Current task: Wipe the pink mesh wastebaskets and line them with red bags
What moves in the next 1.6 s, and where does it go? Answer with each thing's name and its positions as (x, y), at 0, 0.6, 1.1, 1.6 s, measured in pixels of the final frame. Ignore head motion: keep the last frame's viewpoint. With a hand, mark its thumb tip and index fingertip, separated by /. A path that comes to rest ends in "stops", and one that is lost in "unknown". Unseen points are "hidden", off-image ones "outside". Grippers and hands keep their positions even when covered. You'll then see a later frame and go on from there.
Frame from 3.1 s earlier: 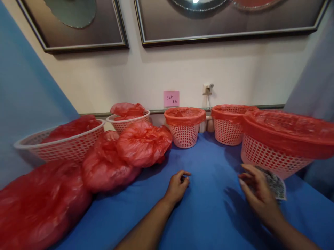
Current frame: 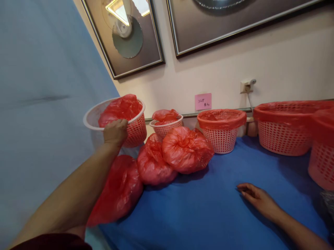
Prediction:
pink mesh wastebasket: (120, 125) hidden (288, 200) (282, 193)
filled red plastic bag: (121, 113) hidden (299, 168) (273, 158)
left hand: (125, 127)/(126, 129) (181, 127)/(178, 130) (278, 229)/(275, 209) (276, 204)/(303, 201)
right hand: (240, 192)/(236, 189) (265, 176)/(265, 168) outside/(326, 204) outside/(333, 215)

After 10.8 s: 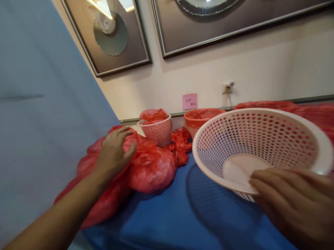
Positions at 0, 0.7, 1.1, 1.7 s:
pink mesh wastebasket: (258, 153) (230, 169) (229, 170) (228, 171)
filled red plastic bag: (107, 154) (122, 147) stops
gray cleaning cloth: hidden (331, 201) (290, 181) (293, 161)
left hand: (138, 146)/(137, 138) (224, 168)/(218, 160) unknown
right hand: (256, 197)/(243, 190) (245, 245)/(239, 245) (280, 184)/(294, 172) (283, 170)/(304, 153)

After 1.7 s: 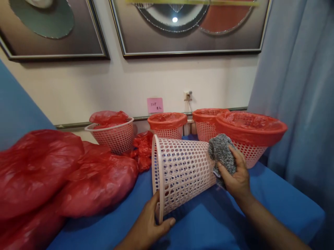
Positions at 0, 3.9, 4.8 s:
pink mesh wastebasket: (183, 172) hidden (172, 161)
gray cleaning cloth: (222, 154) (213, 151) (207, 154)
right hand: (219, 163)/(229, 147) (211, 156)/(222, 144) (204, 166)/(207, 151)

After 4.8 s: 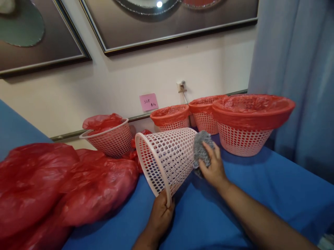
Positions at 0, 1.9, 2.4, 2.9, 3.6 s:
pink mesh wastebasket: (168, 160) (169, 156) (171, 154) (170, 154) (168, 154)
gray cleaning cloth: (202, 149) (203, 145) (201, 140) (199, 144) (192, 148)
right hand: (201, 161)/(203, 145) (202, 154)/(198, 144) (203, 149)/(201, 139) (196, 147)/(202, 137) (197, 156)/(193, 143)

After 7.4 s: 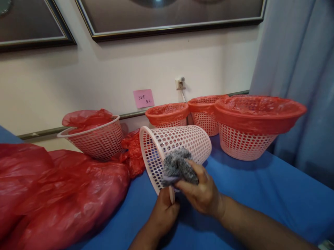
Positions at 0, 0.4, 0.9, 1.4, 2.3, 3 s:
pink mesh wastebasket: (174, 151) (168, 156) (169, 158) (168, 156) (167, 158) hidden
gray cleaning cloth: (178, 167) (190, 153) (209, 144) (192, 150) (209, 148) (207, 148)
left hand: (181, 198)/(187, 180) (182, 203)/(193, 178) (178, 193)/(179, 177) (180, 201)/(188, 177) (184, 197)/(185, 177) unknown
right hand: (187, 182)/(176, 177) (194, 171)/(187, 159) (206, 149)/(205, 140) (196, 167)/(190, 157) (207, 146)/(205, 141) (205, 149)/(203, 142)

